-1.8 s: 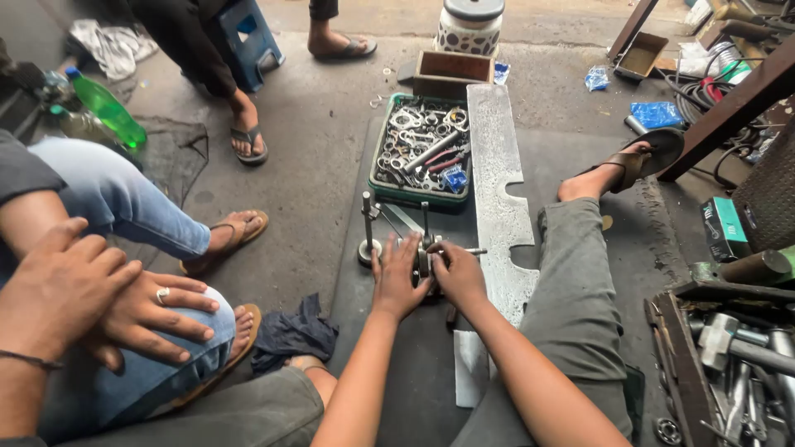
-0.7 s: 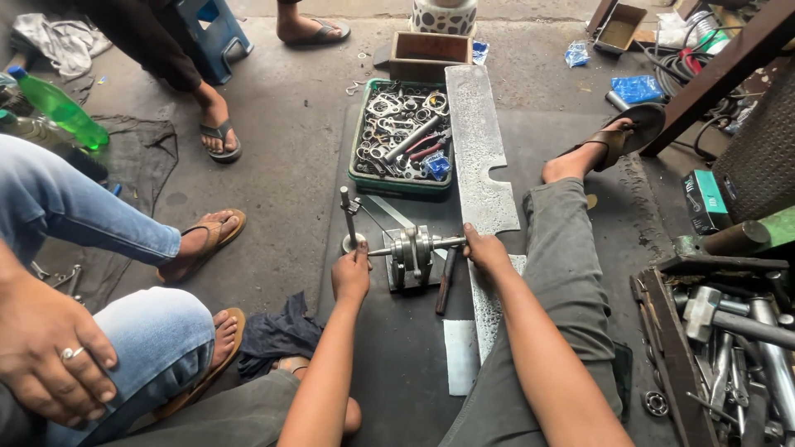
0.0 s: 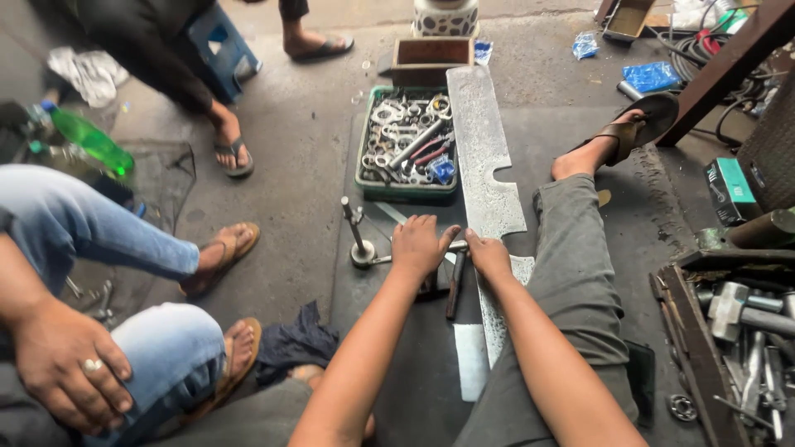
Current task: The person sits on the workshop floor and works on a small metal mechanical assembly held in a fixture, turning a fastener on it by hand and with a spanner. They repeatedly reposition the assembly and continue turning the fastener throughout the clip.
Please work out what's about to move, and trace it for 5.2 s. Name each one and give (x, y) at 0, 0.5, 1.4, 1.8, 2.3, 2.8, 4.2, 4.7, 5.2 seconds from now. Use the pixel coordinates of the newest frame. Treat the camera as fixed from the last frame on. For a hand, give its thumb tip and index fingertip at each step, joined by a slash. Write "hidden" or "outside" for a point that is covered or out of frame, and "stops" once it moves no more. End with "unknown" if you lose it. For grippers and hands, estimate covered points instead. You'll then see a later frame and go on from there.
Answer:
steel crankshaft assembly: (424, 252) (427, 248) (415, 251) (419, 256) (417, 253) (403, 254) (407, 256) (407, 258) (408, 252)
left hand: (457, 231)/(432, 218) (453, 231)/(428, 228) (405, 269)/(398, 245) (416, 275)/(400, 247) (416, 270)/(400, 247) (412, 281)/(395, 241) (398, 281)/(396, 241) (397, 275)/(398, 242) (400, 266)/(399, 241)
right hand: (467, 233)/(472, 255) (465, 238)/(469, 250) (426, 271)/(422, 274) (422, 293)/(422, 276) (431, 282)/(431, 274) (411, 245)/(408, 242) (412, 251)/(412, 247) stops

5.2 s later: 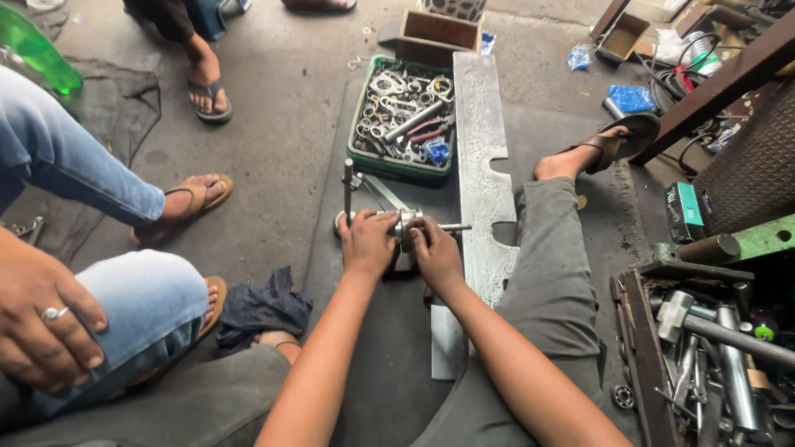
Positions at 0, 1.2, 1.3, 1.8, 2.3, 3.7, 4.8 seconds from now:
steel crankshaft assembly: (407, 230) (395, 240) (399, 233) (406, 236) (398, 236) stops
left hand: (396, 244)/(398, 219) (376, 249)/(371, 236) (373, 246)/(371, 236) (364, 243)/(364, 236) (360, 246)/(359, 238) stops

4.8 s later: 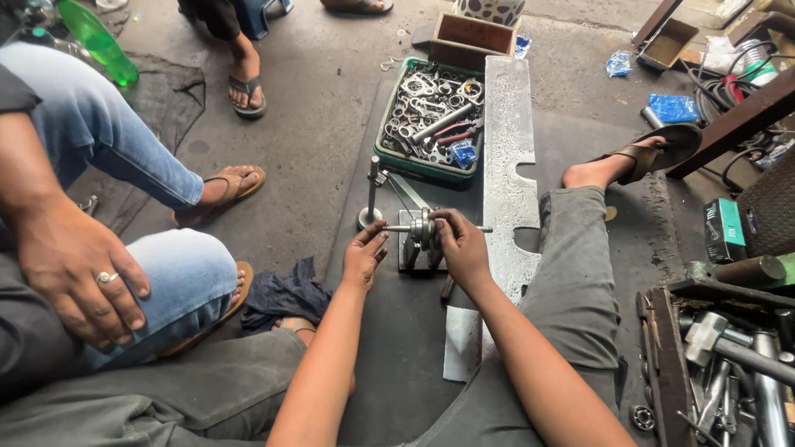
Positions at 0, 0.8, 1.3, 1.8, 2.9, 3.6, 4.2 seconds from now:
left hand: (385, 234)/(383, 222) (390, 234)/(387, 224) (388, 234)/(387, 225) (380, 232)/(383, 228) (366, 224)/(380, 225) (374, 224)/(381, 225) (377, 225)/(386, 231)

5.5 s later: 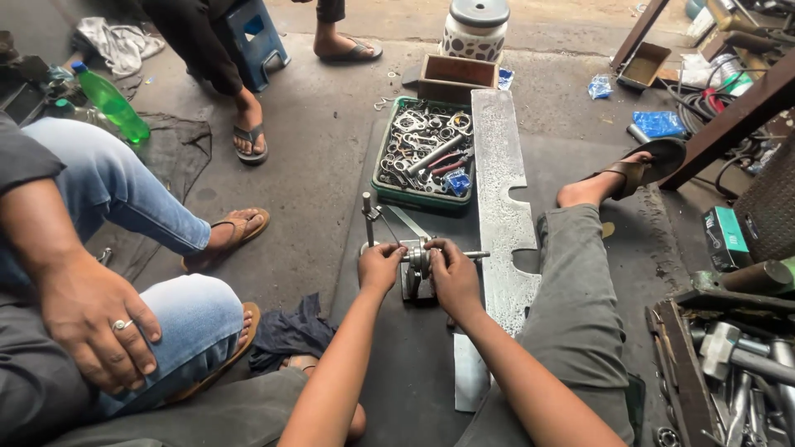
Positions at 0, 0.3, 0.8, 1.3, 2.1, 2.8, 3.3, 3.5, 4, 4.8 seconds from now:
left hand: (404, 248)/(400, 248) (404, 246)/(404, 245) (404, 248)/(409, 246) (414, 261)/(412, 246) (417, 262)/(412, 246) (417, 262)/(411, 247) (416, 260)/(412, 251) (415, 260)/(413, 248) (411, 247)/(413, 247) (405, 250)/(407, 247)

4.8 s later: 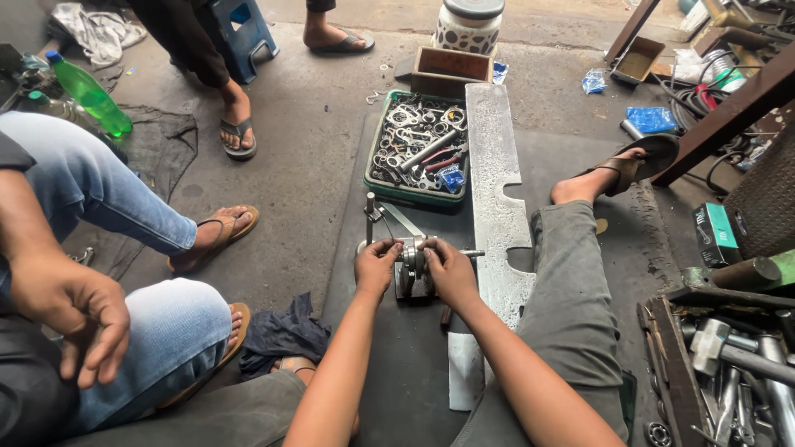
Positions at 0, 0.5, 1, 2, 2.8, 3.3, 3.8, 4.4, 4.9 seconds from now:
round-base surface gauge with pointer: (369, 225) (369, 225) (369, 225) (362, 214) (341, 219) (347, 223) (351, 221) (350, 219) (350, 233)
left hand: (401, 246)/(402, 244) (400, 242)/(403, 239) (400, 245)/(403, 240) (391, 241)/(393, 239) (375, 233)/(375, 229) (384, 240)/(385, 235) (393, 246)/(393, 245) (386, 238)/(386, 236) (397, 233)/(399, 232)
right hand: (426, 253)/(423, 248) (429, 253)/(425, 247) (427, 249)/(423, 244) (475, 248)/(471, 247) (474, 249)/(471, 254) (474, 245)/(475, 261) (473, 239)/(471, 252) (480, 236)/(480, 243) (418, 300)/(424, 300)

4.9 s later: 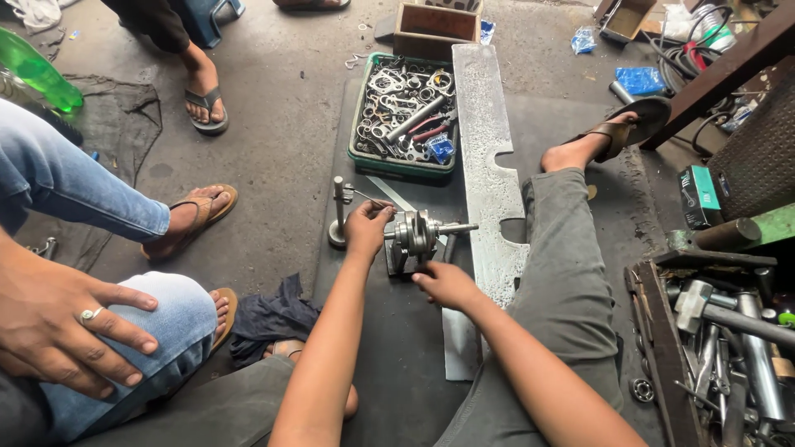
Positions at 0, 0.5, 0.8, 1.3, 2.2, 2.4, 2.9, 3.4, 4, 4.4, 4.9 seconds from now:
left hand: (389, 208)/(391, 207) (381, 223)/(381, 220) (385, 226)/(383, 226) (380, 229)/(382, 228) (378, 236)/(382, 235) (373, 235)/(376, 234) (376, 235)/(375, 235) (369, 232)/(372, 244) (363, 240)/(376, 231) (357, 239)/(374, 227) (394, 244)/(390, 227)
right hand: (414, 276)/(419, 276) (400, 282)/(419, 242) (402, 276)/(413, 254) (401, 277)/(415, 246) (397, 285)/(417, 255) (398, 282)/(415, 261) (400, 280)/(415, 256) (402, 276)/(415, 260) (409, 241)/(405, 238) (418, 240)/(414, 234) (420, 233)/(412, 225)

